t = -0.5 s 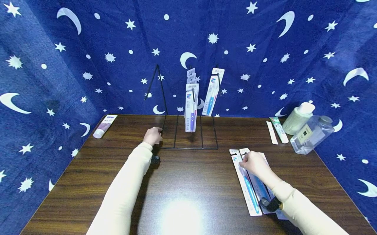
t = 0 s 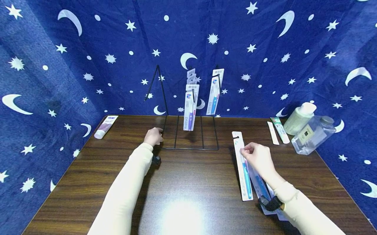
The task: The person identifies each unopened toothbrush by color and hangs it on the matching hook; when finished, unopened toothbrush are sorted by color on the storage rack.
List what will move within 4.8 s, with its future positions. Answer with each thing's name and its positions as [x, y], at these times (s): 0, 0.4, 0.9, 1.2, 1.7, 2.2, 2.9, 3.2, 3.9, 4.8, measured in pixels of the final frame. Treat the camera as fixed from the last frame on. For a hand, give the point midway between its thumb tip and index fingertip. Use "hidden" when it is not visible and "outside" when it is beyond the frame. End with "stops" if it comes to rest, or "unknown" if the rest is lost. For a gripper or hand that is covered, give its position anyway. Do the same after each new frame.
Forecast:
blue toothbrush in blister pack: [243, 166] [239, 149] [234, 128] [224, 121] [217, 113] [213, 106] [212, 98] stops
right hand: [243, 151] [246, 140] [241, 122] [232, 116] [223, 110] [220, 101] [218, 95] [223, 99] [240, 127] [257, 166]

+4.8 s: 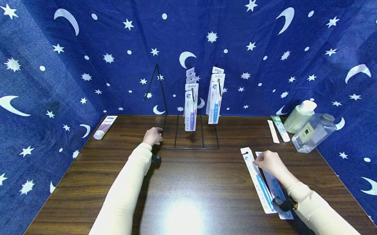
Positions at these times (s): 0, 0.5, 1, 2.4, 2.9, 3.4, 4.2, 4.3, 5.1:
blue toothbrush in blister pack: [257, 180] [257, 179] [256, 175] [229, 128] [218, 119] [217, 111] [215, 102] stops
right hand: [257, 165] [255, 166] [255, 161] [235, 122] [224, 111] [221, 105] [220, 96] [220, 95] [227, 117]

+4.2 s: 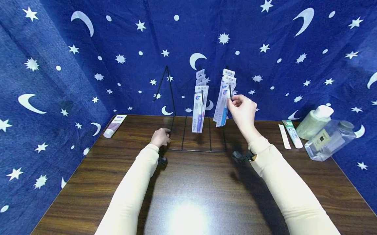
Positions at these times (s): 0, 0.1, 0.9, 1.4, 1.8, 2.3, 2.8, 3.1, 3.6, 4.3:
blue toothbrush in blister pack: [291, 203] [291, 203] [291, 203] [291, 203] [291, 203] [292, 198] [292, 198] [292, 198] [290, 191] [291, 170]
right hand: [230, 98] [230, 98] [238, 120] [260, 144] [274, 159] [284, 171] [282, 175] [282, 175] [283, 169] [282, 150]

